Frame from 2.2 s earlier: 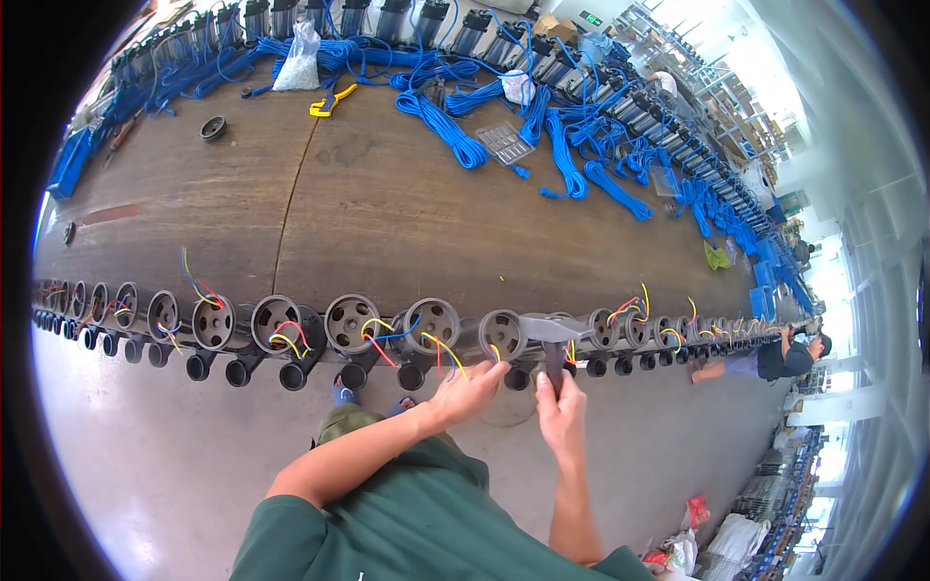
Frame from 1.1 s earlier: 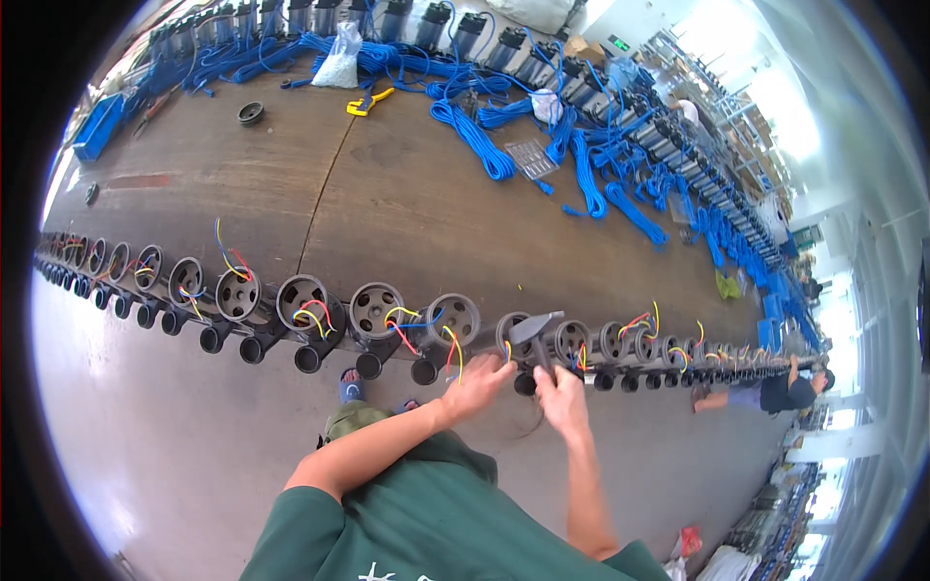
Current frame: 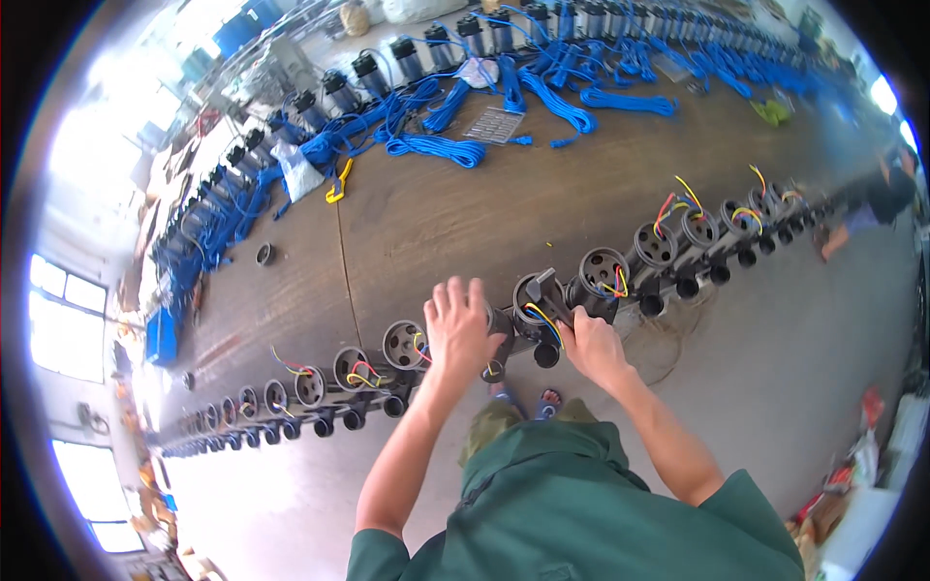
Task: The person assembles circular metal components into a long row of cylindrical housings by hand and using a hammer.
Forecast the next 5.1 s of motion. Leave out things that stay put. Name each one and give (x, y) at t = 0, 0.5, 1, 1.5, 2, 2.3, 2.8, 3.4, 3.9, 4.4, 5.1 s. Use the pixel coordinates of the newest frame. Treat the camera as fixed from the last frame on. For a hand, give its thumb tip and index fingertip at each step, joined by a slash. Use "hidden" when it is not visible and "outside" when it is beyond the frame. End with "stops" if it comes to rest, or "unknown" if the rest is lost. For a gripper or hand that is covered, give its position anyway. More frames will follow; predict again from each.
steel hammer with dark handle: (549, 301) (539, 305) (543, 315) (671, 247) (630, 259) (622, 255) (642, 240) (639, 267) (616, 262) (629, 245) (666, 243)
round perforated metal cover: (452, 298) (439, 281) (400, 226) (476, 179) stops
left hand: (496, 335)/(484, 288) (452, 288)/(446, 253) (372, 199)/(388, 204) (634, 315)/(619, 290) (634, 311)/(624, 318) (626, 313)/(619, 320) (631, 312)/(624, 317) (638, 317)/(631, 321) (622, 318)/(619, 321) (614, 319)/(605, 309) (651, 217)/(643, 215)
right hand: (560, 325)/(577, 329) (548, 330)/(563, 334) (545, 334)/(563, 342) (669, 281)/(672, 295) (645, 284)/(652, 287) (644, 273)/(654, 282) (653, 269)/(661, 275) (653, 289)/(659, 290) (640, 276)/(646, 278) (655, 263)/(659, 271) (684, 260)/(688, 261)

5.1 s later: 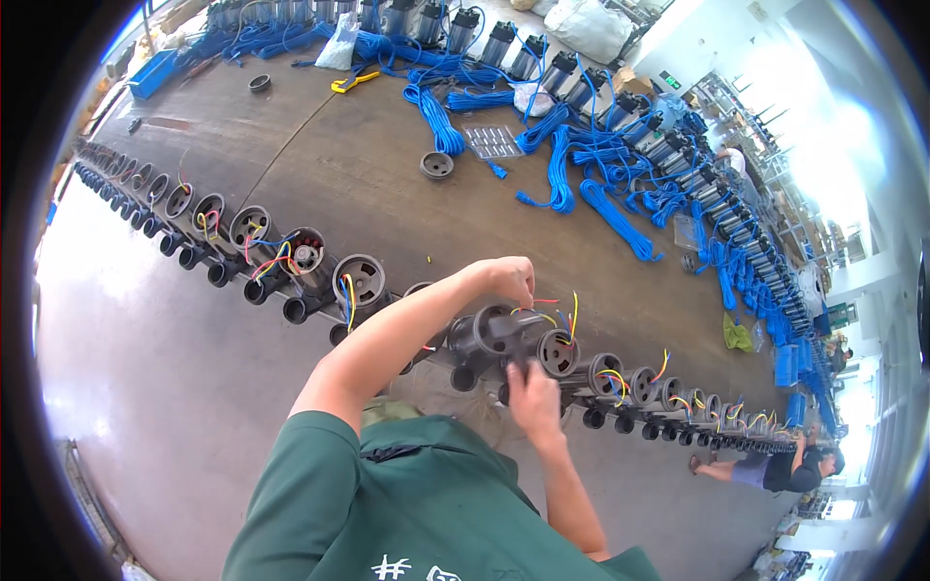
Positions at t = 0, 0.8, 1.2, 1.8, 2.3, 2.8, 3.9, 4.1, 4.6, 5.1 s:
steel hammer with dark handle: (514, 338) (539, 336) (545, 325) (519, 343) (521, 340) (515, 341) (530, 339) (537, 344) (516, 345) (503, 341)
right hand: (516, 364)/(523, 371) (522, 366)/(526, 378) (528, 359)/(529, 373) (518, 363)/(526, 370) (517, 362)/(522, 377) (516, 366)/(522, 379) (526, 364)/(531, 384) (528, 368)/(533, 380) (515, 365)/(523, 375) (498, 368)/(506, 379)

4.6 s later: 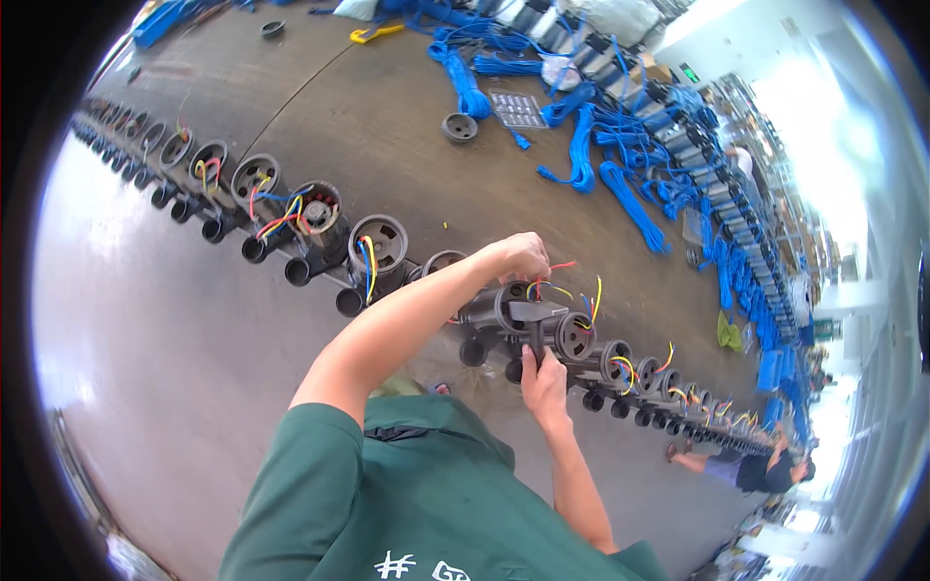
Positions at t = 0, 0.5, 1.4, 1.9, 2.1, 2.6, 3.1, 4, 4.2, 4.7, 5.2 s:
steel hammer with dark handle: (536, 324) (523, 318) (585, 345) (601, 347) (583, 355) (573, 348) (659, 379) (644, 370) (624, 367) (648, 372) (620, 372)
left hand: (541, 281)/(540, 281) (544, 274)/(533, 278) (584, 305)/(571, 303) (587, 306)/(572, 303) (587, 307)/(575, 305) (584, 302)/(567, 298) (607, 355)/(617, 331) (578, 396)/(598, 387) (580, 396)/(597, 386) stops
right hand: (535, 345)/(539, 355) (516, 346)/(521, 357) (577, 373)/(573, 383) (594, 371)/(586, 387) (581, 372)/(579, 382) (562, 372)/(565, 382) (647, 401)/(630, 408) (629, 390)/(622, 399) (620, 391)/(614, 403) (633, 394)/(626, 408) (620, 391)/(618, 398)

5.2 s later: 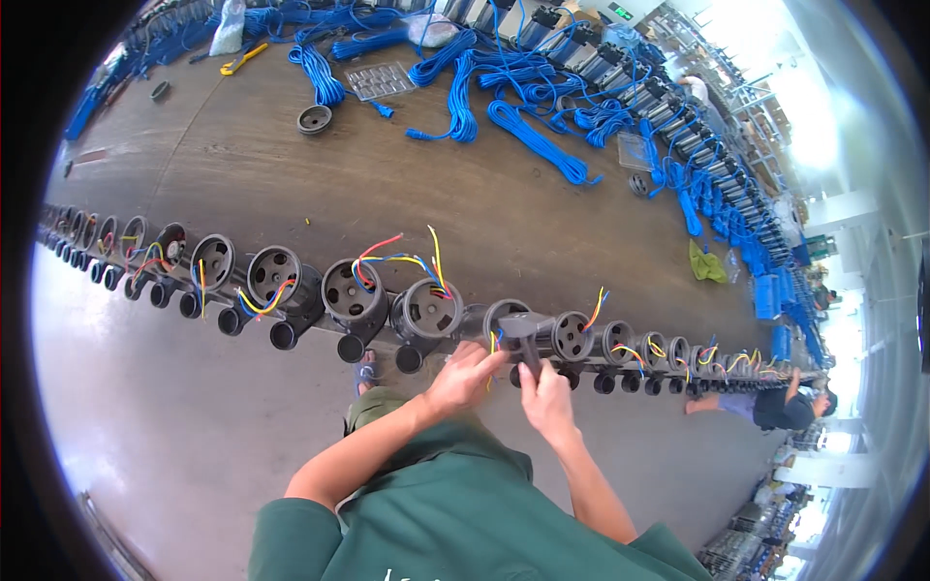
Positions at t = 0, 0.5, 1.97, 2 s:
steel hammer with dark handle: (527, 338) (518, 327) (610, 442) (612, 450)
left hand: (491, 376)/(505, 358) (486, 361)/(490, 345) (455, 397)/(453, 390) (458, 406)/(457, 402)
right hand: (529, 363)/(534, 371) (529, 358)/(537, 358) (606, 465)/(598, 471) (607, 472)/(598, 478)

